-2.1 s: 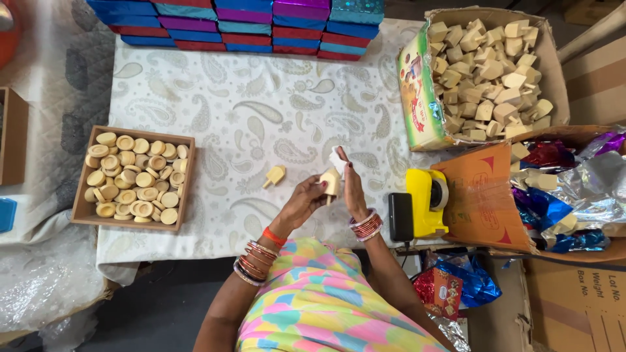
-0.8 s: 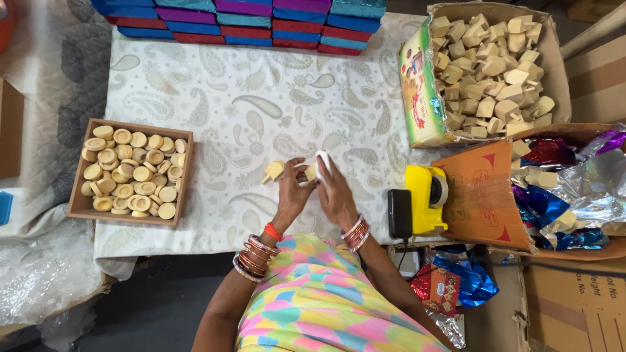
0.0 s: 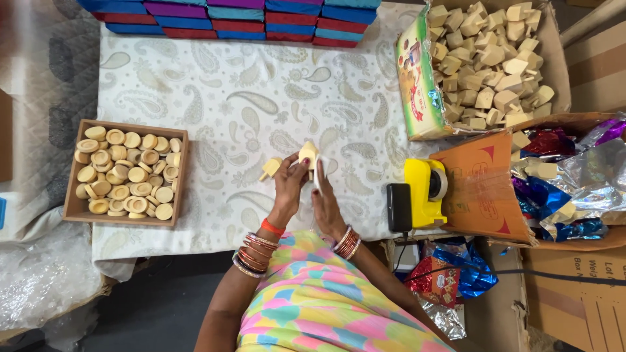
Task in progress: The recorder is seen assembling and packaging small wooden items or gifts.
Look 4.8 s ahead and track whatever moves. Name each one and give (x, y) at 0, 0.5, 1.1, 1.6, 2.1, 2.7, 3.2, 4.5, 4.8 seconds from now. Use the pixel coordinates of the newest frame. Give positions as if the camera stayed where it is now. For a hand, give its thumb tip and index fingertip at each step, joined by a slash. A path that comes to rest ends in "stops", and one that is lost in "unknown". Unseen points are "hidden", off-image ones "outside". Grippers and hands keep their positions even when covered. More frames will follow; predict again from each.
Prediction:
wooden spinning top: (308, 154) (313, 162) (309, 157) (314, 165) (319, 174) (314, 173) (321, 175) (316, 162) (330, 176)
small white cloth: (317, 172) (323, 163) (324, 163) (324, 158) (323, 153) (323, 154) (322, 158) (326, 163) (329, 156)
left hand: (309, 164)/(304, 155) (310, 166)/(318, 167) (309, 164)/(309, 154) (315, 170)/(316, 165) (317, 178)/(320, 166) (320, 182)/(310, 158) (323, 183)/(314, 155) (313, 169)/(315, 158) (323, 176)/(331, 168)
right hand: (317, 188)/(323, 162) (326, 178)/(325, 155) (323, 183)/(324, 155) (325, 180)/(324, 150) (326, 168)/(321, 152) (321, 173)/(321, 152) (328, 162)/(321, 157) (325, 179)/(330, 154) (344, 164)/(334, 147)

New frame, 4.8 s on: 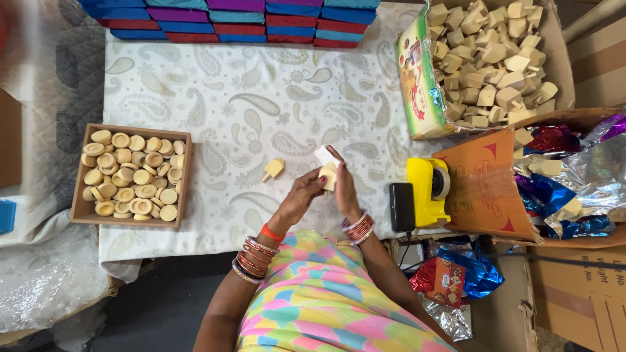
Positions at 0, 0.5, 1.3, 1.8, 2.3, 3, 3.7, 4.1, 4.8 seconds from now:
wooden spinning top: (328, 176) (310, 161) (317, 167) (322, 170) (313, 178) (325, 182) (329, 164) stops
wooden spinning top: (274, 168) (274, 168) (274, 168) (274, 168) (274, 168) (274, 168) (274, 168) (297, 167) (319, 169)
small white cloth: (326, 156) (324, 166) (307, 197) (336, 162) (327, 169) (336, 172) (356, 195) stops
left hand: (321, 176)/(329, 168) (303, 164)/(307, 159) (299, 178)/(316, 182) (322, 181)/(310, 166) (308, 169)/(310, 173) (317, 189)/(317, 173) (307, 173)/(297, 165) (308, 170)/(289, 156) (154, 195)/(132, 189)
right hand: (341, 164)/(331, 147) (326, 177)/(326, 151) (311, 202)/(300, 182) (336, 165)/(330, 156) (325, 171)/(323, 163) (340, 169)/(334, 166) (380, 184)/(360, 181) (369, 178)/(360, 180) (365, 180)/(354, 175)

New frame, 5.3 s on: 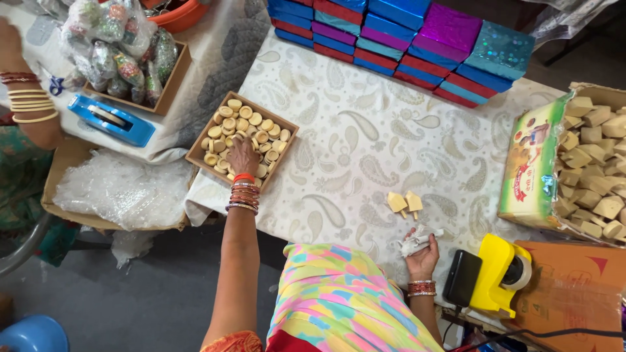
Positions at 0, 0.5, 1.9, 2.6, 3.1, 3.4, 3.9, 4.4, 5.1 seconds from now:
small white cloth: (418, 241) (417, 241) (414, 242) (414, 242) (417, 232) (407, 227) (419, 217) (426, 202) (423, 204)
round wooden disc: hidden hidden hidden hidden (361, 195) (376, 198) (404, 208) (415, 206) (413, 215)
left hand: (254, 154)/(249, 137) (245, 148)/(239, 137) (231, 152)/(220, 143) (282, 150)/(274, 144) (360, 192)/(357, 193) (378, 203)/(373, 202) (401, 212)/(405, 202) (410, 212)/(415, 203) (406, 218)/(411, 214)
right hand: (434, 235)/(422, 226) (432, 234)/(421, 226) (429, 235)/(418, 227) (428, 235)/(417, 227) (429, 234)/(420, 225) (427, 228)/(419, 219) (426, 214)/(416, 206) (424, 215)/(407, 204) (431, 209)/(425, 190)

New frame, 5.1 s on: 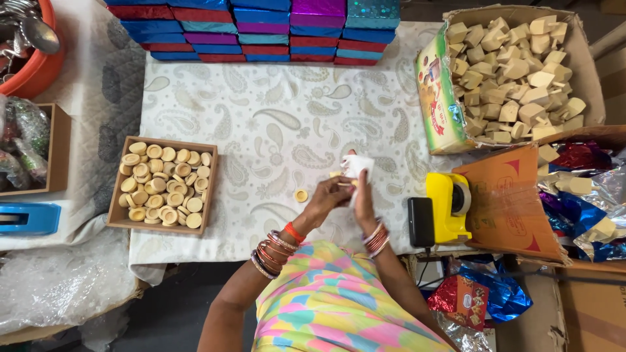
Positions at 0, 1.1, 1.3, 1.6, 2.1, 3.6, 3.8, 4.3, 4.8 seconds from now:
small white cloth: (358, 169) (346, 177) (348, 176) (342, 176) (346, 178) (341, 179) (344, 175) stops
round wooden disc: (354, 183) (352, 193) (351, 193) (351, 194) (352, 198) hidden (351, 192) stops
left hand: (349, 188)/(353, 183) (350, 200)/(350, 185) (341, 190)/(341, 181) (350, 199)/(352, 189) (351, 200)/(349, 192) (341, 197)/(341, 184) (350, 200)/(350, 187) (345, 200)/(349, 189) (342, 196)/(347, 185)
right hand: (364, 172)/(357, 156) (359, 173)/(344, 165) (346, 180)/(345, 161) (357, 173)/(340, 167) (357, 176)/(342, 168) (344, 177)/(340, 162) (357, 168)/(341, 162) (353, 172)/(338, 166) (356, 173)/(345, 160)

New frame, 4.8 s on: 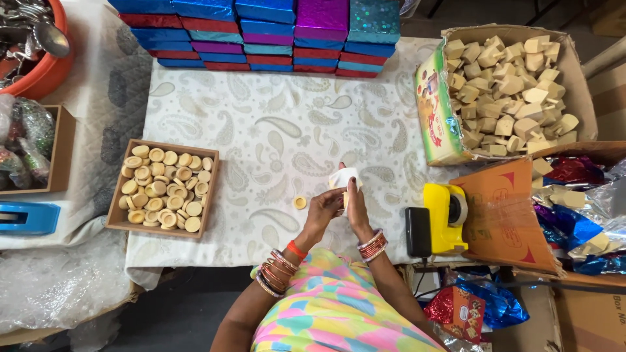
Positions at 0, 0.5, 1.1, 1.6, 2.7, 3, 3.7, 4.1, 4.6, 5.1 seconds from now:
small white cloth: (344, 179) (344, 189) (345, 186) (346, 198) (355, 203) (354, 202) (352, 210) (344, 205) (355, 193) (352, 185)
round wooden disc: (345, 199) hidden hidden hidden (346, 199) (341, 201) (343, 195) (339, 192) (335, 188) (340, 191)
left hand: (341, 201)/(346, 190) (337, 196)/(341, 188) (334, 189)/(333, 185) (336, 195)/(333, 190) (346, 206)/(349, 191) (343, 190)/(341, 197) (349, 204)/(347, 187) (338, 188)/(338, 198) (332, 187)/(331, 176) (347, 205)/(349, 191)
right hand: (355, 178)/(345, 166) (346, 192)/(346, 170) (342, 195)/(342, 179) (346, 202)/(343, 186) (366, 194)/(356, 189) (360, 201)/(357, 192) (361, 195)/(350, 192) (350, 207)/(348, 198) (370, 190)/(357, 185) (354, 194)/(347, 189)

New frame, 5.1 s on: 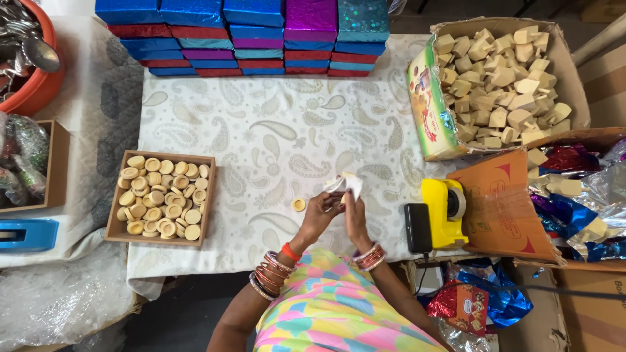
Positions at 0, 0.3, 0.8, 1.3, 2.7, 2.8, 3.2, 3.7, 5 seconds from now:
small white cloth: (346, 185) (336, 186) (344, 176) (331, 180) (333, 176) (341, 171) (344, 171) (346, 173) (354, 175)
round wooden disc: (334, 192) (338, 193) (343, 196) hidden (343, 191) (341, 189) (341, 197) (341, 210) (313, 178)
round wooden disc: (298, 204) (298, 204) (298, 204) (298, 204) (298, 204) (298, 204) (298, 204) (298, 204) (322, 199)
left hand: (342, 205)/(344, 191) (338, 204)/(340, 196) (340, 203)/(341, 192) (338, 203)/(340, 196) (340, 199)/(342, 185) (337, 195)/(339, 181) (334, 193)/(336, 184) (337, 210)/(342, 204) (329, 199)/(329, 193)
right hand: (349, 194)/(341, 189) (344, 192)/(342, 176) (350, 185)/(342, 173) (351, 187)/(341, 184) (352, 179)/(338, 184) (353, 180)/(338, 185) (347, 185)/(335, 187) (349, 185)/(338, 182) (352, 189)/(348, 183)

